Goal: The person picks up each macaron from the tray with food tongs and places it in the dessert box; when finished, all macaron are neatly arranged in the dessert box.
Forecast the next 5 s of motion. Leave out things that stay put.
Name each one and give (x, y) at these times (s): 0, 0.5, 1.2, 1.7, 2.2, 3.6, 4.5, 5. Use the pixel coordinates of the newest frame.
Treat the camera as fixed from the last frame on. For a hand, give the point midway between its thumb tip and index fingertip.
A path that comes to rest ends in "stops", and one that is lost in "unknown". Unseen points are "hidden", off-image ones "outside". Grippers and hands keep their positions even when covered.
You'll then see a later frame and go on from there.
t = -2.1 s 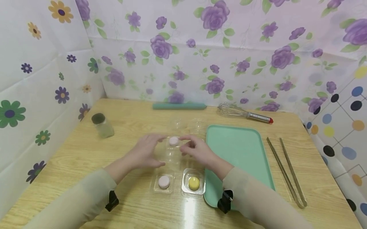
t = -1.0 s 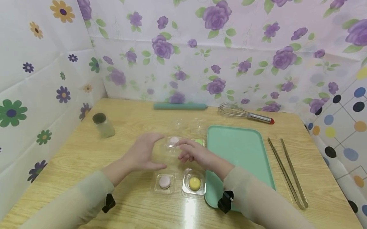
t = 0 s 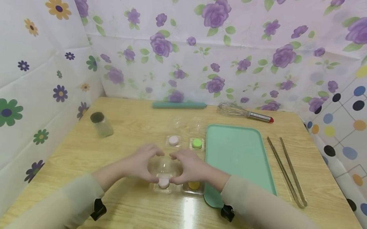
clear plastic dessert box lid: (165, 167) (161, 178) stops
left hand: (160, 166) (157, 176) (159, 176) (161, 174) (161, 174) (182, 131) (193, 126) (193, 120)
right hand: (168, 166) (165, 175) (167, 178) (167, 177) (167, 174) (205, 130) (204, 125) (204, 121)

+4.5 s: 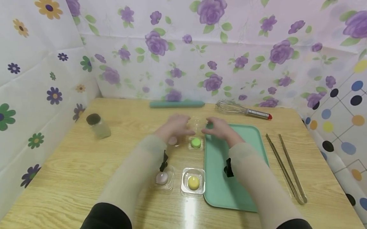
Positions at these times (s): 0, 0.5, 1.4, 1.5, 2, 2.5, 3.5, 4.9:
clear plastic dessert box lid: (197, 125) (198, 120) (195, 124) (195, 124) (196, 125) (196, 127) (196, 132) (196, 141)
left hand: (191, 125) (191, 120) (188, 121) (189, 122) (188, 125) (188, 128) (191, 129) (190, 138)
right hand: (202, 124) (202, 120) (201, 123) (201, 123) (203, 123) (202, 127) (200, 130) (197, 140)

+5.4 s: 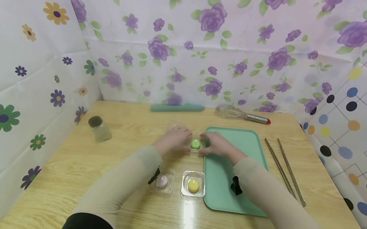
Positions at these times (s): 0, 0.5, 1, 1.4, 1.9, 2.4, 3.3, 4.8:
left hand: (189, 141) (188, 139) (173, 126) (170, 126) (172, 124) (174, 124) (175, 130) (176, 124)
right hand: (197, 142) (197, 139) (190, 128) (181, 127) (178, 126) (185, 125) (185, 134) (185, 126)

